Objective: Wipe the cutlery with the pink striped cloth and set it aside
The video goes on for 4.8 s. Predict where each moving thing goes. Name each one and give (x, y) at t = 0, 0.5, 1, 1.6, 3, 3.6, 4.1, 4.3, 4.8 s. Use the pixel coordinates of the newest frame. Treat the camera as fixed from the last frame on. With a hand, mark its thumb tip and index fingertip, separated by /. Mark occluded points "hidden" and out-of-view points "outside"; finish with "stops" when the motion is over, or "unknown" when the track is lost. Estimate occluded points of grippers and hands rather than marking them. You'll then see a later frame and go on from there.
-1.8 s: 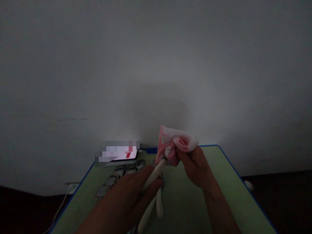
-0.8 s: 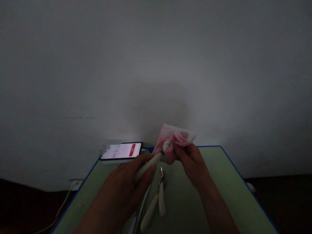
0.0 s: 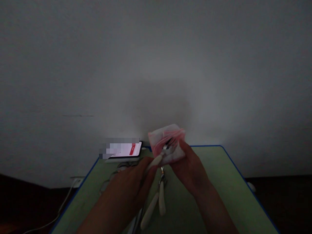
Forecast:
pink and white striped cloth: (167, 143) (174, 142) (168, 153) (166, 154) (168, 171) (165, 172) (167, 170) (172, 159) (186, 139)
white-handled fork: (159, 158) (156, 156) (148, 145) (149, 146) (147, 143) (152, 147) (153, 150) (154, 152) (157, 157)
left hand: (156, 172)/(158, 169) (151, 166)/(151, 167) (156, 161)/(147, 163) (153, 161)/(145, 165) (156, 161)/(153, 158) (162, 172)/(158, 161) (157, 174)/(156, 167) (157, 168)/(155, 170) (155, 168)/(153, 174)
right hand: (181, 138)/(170, 137) (188, 136)/(176, 135) (180, 144)/(175, 141) (175, 148)/(175, 143) (175, 154)/(175, 151) (167, 149)/(166, 144) (170, 159)/(179, 152) (177, 145)/(180, 140) (193, 136)/(200, 130)

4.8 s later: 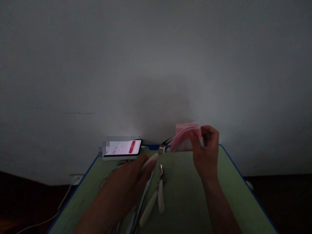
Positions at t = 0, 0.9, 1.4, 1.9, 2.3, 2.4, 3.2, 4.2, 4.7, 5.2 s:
pink and white striped cloth: (186, 137) (189, 134) (166, 149) (180, 154) (183, 161) (187, 164) (194, 166) (185, 166) (185, 167) (188, 168)
white-handled fork: (157, 155) (159, 160) (153, 162) (162, 169) (162, 175) (164, 179) (177, 184) (174, 176) (180, 189) (177, 184)
left hand: (155, 166)/(153, 172) (155, 170)/(153, 176) (154, 167)/(153, 171) (163, 176)/(161, 181) (167, 182)/(160, 186) (170, 189)/(163, 190) (175, 195)/(177, 193) (177, 195)/(171, 176) (180, 204)/(180, 187) (174, 197)/(178, 182)
right hand: (193, 134)/(200, 128) (195, 132)/(199, 124) (173, 147)/(173, 140) (175, 168)/(171, 156) (179, 165)/(180, 173) (184, 169)/(182, 176) (201, 166)/(192, 163) (190, 163)/(186, 164) (185, 171)/(184, 170) (192, 165)/(186, 165)

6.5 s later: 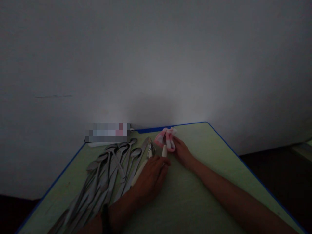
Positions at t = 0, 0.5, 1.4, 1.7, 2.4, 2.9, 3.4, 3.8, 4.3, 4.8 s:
white-handled fork: (165, 151) (168, 150) (166, 150) (164, 152) (166, 156) (166, 157) (166, 157) (168, 152) (165, 149) (165, 150)
left hand: (166, 167)/(170, 167) (168, 169)/(173, 167) (166, 168)/(167, 175) (166, 170)/(167, 178) (169, 174)/(168, 181) (169, 176)/(168, 182) (170, 177)/(169, 182) (169, 172)/(173, 168) (165, 163)/(165, 146) (165, 163)/(165, 147)

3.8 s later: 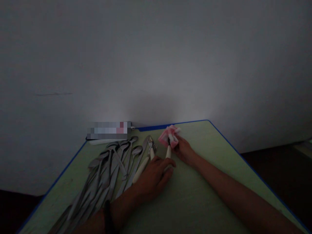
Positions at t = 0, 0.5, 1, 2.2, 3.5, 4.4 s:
left hand: (170, 169)/(174, 166) (166, 160)/(166, 144) (166, 161)/(166, 144) (168, 163)/(167, 146) (165, 160)/(166, 144) (169, 164)/(170, 147)
right hand: (174, 134)/(171, 138) (178, 131)/(175, 133) unknown

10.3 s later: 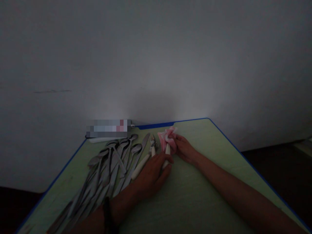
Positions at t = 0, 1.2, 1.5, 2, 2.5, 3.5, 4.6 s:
pink and white striped cloth: (168, 140) (172, 136) (169, 137) (167, 135) (172, 133) (168, 139) (166, 149)
white-handled fork: (168, 150) (166, 145) (165, 144) (169, 147) (162, 138) (165, 141) (153, 146)
white-handled spoon: (144, 161) (144, 161) (144, 161) (144, 161) (131, 150) (128, 152) (128, 152)
right hand: (169, 138)/(167, 139) (174, 135)/(169, 133) (173, 136)/(168, 135) (171, 136)/(167, 138) (175, 131)/(167, 131) (168, 139)/(165, 140) (167, 151)/(165, 156)

